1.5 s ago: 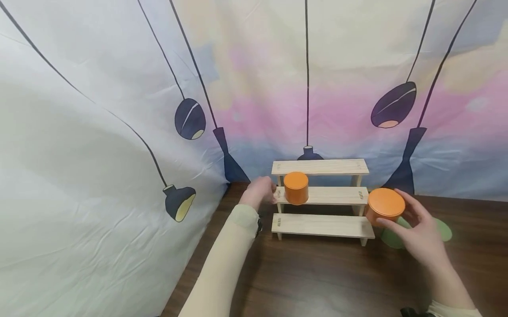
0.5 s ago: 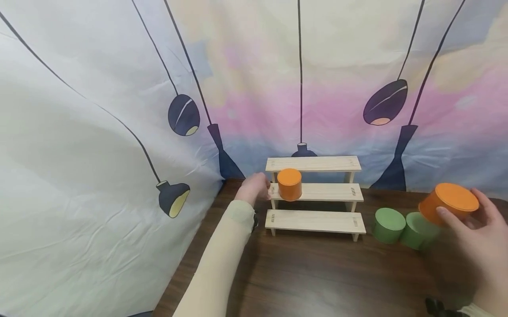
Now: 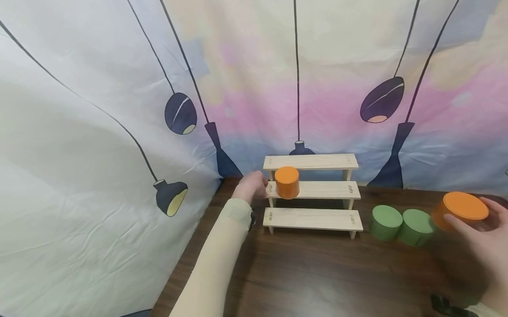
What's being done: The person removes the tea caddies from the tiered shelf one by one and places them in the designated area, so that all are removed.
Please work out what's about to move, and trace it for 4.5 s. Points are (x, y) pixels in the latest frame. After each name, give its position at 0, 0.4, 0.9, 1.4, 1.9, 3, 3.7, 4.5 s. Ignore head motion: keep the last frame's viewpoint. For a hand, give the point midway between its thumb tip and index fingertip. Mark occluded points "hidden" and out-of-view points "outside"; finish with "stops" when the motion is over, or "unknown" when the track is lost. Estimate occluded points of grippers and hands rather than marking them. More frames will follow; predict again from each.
orange cylindrical tea caddy: (460, 212) (470, 222) (459, 232) (456, 235) stops
right hand: (464, 207) (475, 217) (463, 226) (456, 230) (456, 229) (461, 219) (451, 207) (415, 195)

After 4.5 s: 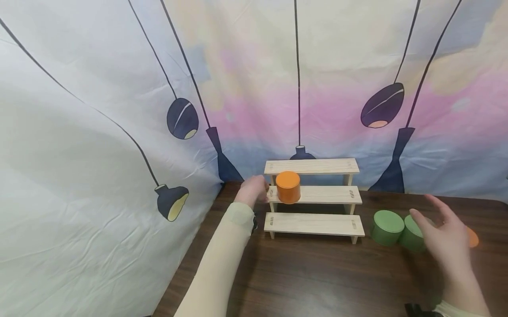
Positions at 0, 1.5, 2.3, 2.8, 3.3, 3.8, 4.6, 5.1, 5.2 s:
right hand: (416, 200) (292, 190) (281, 182) stops

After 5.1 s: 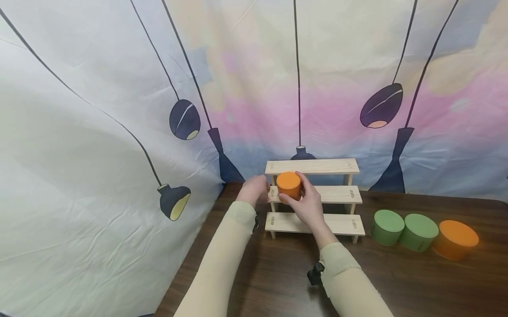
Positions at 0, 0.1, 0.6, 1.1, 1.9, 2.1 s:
orange cylindrical tea caddy: (289, 187) (289, 187) (289, 187) (290, 187) (299, 189) (304, 190)
right hand: (282, 183) (282, 183) (283, 183) (284, 182) (295, 185) (301, 187)

